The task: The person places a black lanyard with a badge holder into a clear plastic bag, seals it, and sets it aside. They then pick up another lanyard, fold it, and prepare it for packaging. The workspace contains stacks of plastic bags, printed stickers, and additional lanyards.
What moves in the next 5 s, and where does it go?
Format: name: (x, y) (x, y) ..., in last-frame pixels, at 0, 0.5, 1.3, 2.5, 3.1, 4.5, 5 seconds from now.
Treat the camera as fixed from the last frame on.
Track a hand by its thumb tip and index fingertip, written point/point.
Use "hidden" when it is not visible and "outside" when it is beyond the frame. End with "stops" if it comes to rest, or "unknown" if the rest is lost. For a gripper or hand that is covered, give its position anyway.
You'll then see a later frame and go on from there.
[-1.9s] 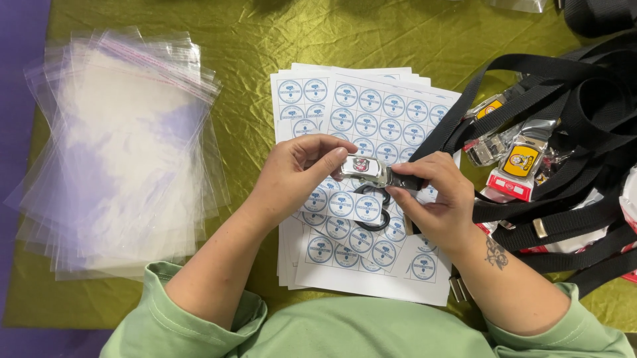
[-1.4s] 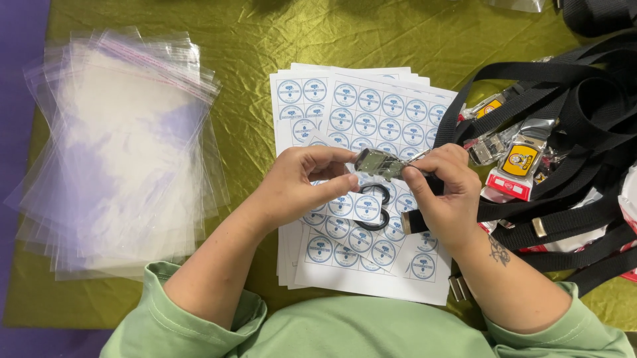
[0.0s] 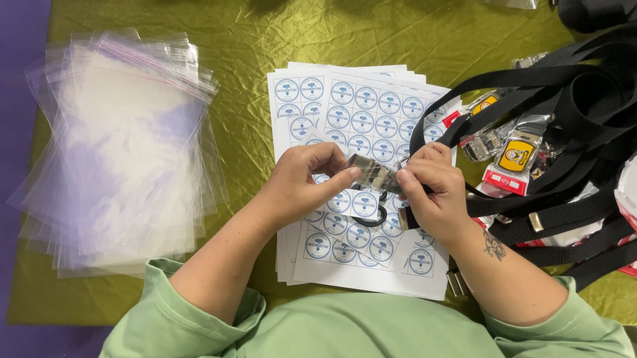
black lanyard strap with silver buckle: (410, 174) (409, 179) (408, 180) (402, 178) (396, 178) (393, 170) (379, 182)
left hand: (356, 171)/(349, 177) (357, 173)/(348, 179) (360, 176)/(352, 183) (352, 163)/(360, 136) (353, 167)/(347, 117) (331, 142)/(312, 102) (371, 181)/(383, 156)
right hand: (404, 170)/(399, 195) (407, 167)/(401, 198) (405, 164)/(408, 203) (383, 175)/(385, 165) (388, 179)/(393, 167) (414, 170)/(408, 169) (385, 183)/(387, 178)

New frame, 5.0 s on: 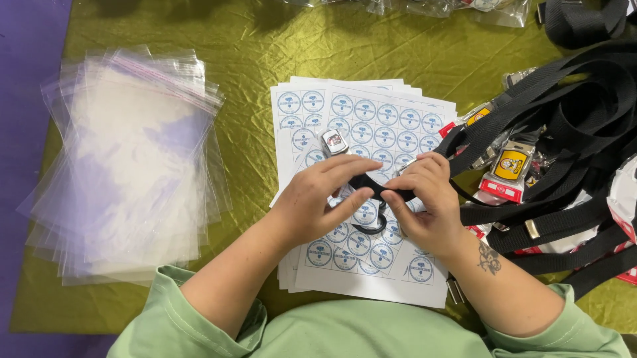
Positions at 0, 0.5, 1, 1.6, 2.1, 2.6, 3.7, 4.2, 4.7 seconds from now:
black lanyard strap with silver buckle: (376, 189) (376, 179) (368, 183) (372, 190) (351, 155) (358, 178) (341, 139) (337, 115) (347, 178)
left hand: (369, 188)/(380, 164) (339, 161)/(345, 168) (318, 156)/(334, 159) (364, 177)/(359, 187) (272, 118)/(285, 130) (349, 177)/(347, 150) (229, 114)/(255, 122) (358, 170)/(356, 135) (336, 165)/(336, 179)
right hand: (383, 190)/(384, 185) (396, 182)/(400, 180) (400, 180)/(400, 178) (387, 186)/(390, 186) (402, 172)/(406, 172) (386, 184)/(392, 181) (410, 157)/(415, 157) (395, 179)/(405, 174) (395, 185)/(398, 182)

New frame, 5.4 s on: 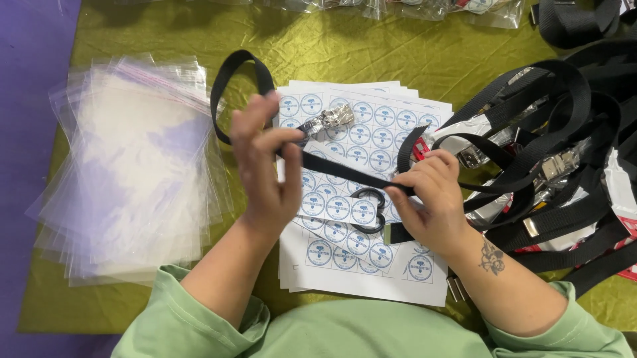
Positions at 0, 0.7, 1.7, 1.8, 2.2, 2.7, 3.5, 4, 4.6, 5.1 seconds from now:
black lanyard strap with silver buckle: (309, 161) (256, 119) (255, 112) (254, 109) (254, 108) (257, 104) (273, 89) (285, 87) stops
left hand: (302, 152)/(305, 139) (349, 172)/(348, 170) (355, 176)/(348, 176) (354, 176)/(347, 175) (355, 176)/(348, 175) (354, 177)/(355, 174) (357, 181)/(361, 177) (336, 167)/(337, 168) (325, 164)/(326, 169) (324, 167)/(324, 173)
right hand: (388, 187)/(391, 185) (398, 167)/(402, 136) (456, 159)/(468, 152) (467, 158)/(479, 154) (446, 141)/(458, 129) (422, 170)/(410, 152) (412, 176)/(404, 138) (419, 158)/(429, 129) (410, 168)/(414, 143) (408, 168)/(414, 144)

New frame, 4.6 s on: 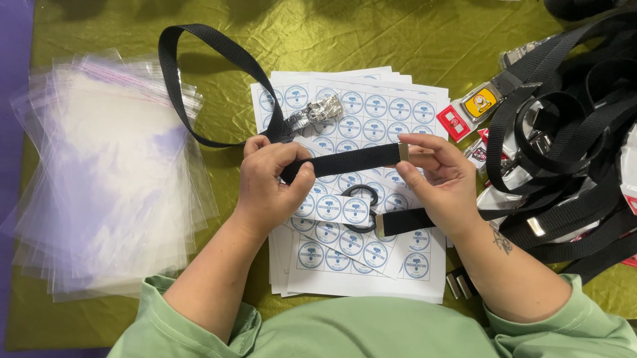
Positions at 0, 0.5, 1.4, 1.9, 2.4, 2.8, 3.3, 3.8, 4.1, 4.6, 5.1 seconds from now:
black lanyard strap with silver buckle: (264, 85) (263, 84) (242, 88) (244, 90) (246, 96) (248, 94) (247, 95) (257, 101) (250, 90) (259, 108) (259, 111)
left hand: (310, 166)/(311, 170) (308, 170)/(309, 175) (324, 169)/(325, 179) (323, 170)/(323, 183) (341, 176)/(348, 176) (355, 187)/(360, 185) (394, 354)/(389, 357) outside/(365, 353) (323, 161)/(322, 129) (337, 178)/(332, 180) (328, 175)/(332, 173)
right hand: (402, 165)/(405, 137) (399, 166)/(404, 140) (421, 160)/(421, 175) (422, 167)/(425, 184) (416, 146)/(419, 136) (390, 160)/(379, 152) (377, 185)/(371, 155) (378, 178)/(376, 150) (388, 172)/(382, 164) (375, 186)/(372, 164) (375, 176)/(373, 157)

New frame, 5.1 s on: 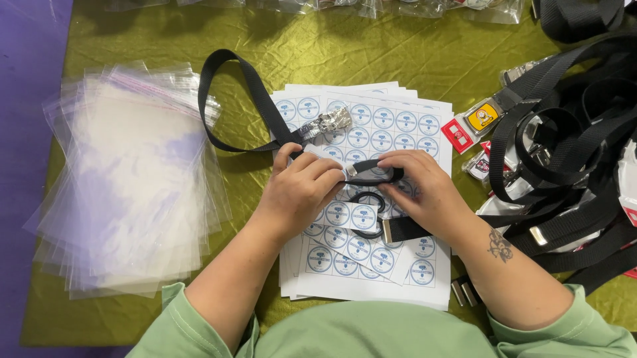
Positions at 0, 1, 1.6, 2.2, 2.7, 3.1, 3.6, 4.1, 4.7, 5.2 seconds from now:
black lanyard strap with silver buckle: (273, 119) (289, 124) (277, 112) (280, 86) (357, 192) (341, 211) (298, 226) (293, 236) (360, 204) (380, 218)
left hand: (336, 181)/(340, 179) (354, 181)/(355, 182) (240, 122)/(242, 117) (227, 130)/(189, 77) (310, 168)/(294, 117) (284, 158)/(275, 139) (394, 275)/(389, 186) (371, 260)/(389, 171) (356, 204)/(367, 182) (387, 232)/(381, 212)
right hand: (382, 182)/(379, 164) (388, 195)/(381, 182) (456, 137)/(456, 129) (482, 125)/(490, 119) (486, 126)/(481, 121) (477, 126)/(479, 123) (406, 167)/(403, 163) (413, 158)/(434, 127) (416, 164)/(420, 141) (397, 184)/(392, 163)

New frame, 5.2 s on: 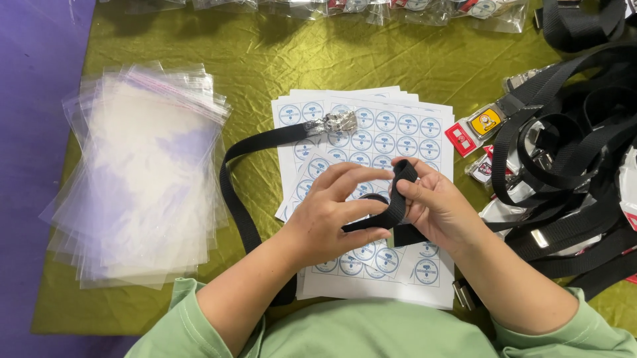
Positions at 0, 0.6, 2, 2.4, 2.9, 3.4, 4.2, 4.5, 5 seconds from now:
black lanyard strap with silver buckle: (383, 217) (358, 198) (372, 198) (369, 203) (367, 203) (369, 210) (384, 207) (385, 200) (376, 193)
left hand: (390, 229)/(384, 209) (375, 204)/(374, 196) (373, 208)/(368, 194) (368, 207)/(367, 201) (359, 207)/(360, 200) (370, 214)/(375, 201) (379, 215)/(377, 182) (382, 212)/(377, 196) (369, 202)/(368, 198)
right hand: (400, 185)/(396, 165) (387, 191)/(374, 173) (404, 184)/(399, 164) (392, 181)/(390, 172) (377, 203)/(374, 181) (376, 211)/(371, 195) (408, 189)/(410, 169) (413, 180)/(410, 162) (381, 202)/(368, 187)

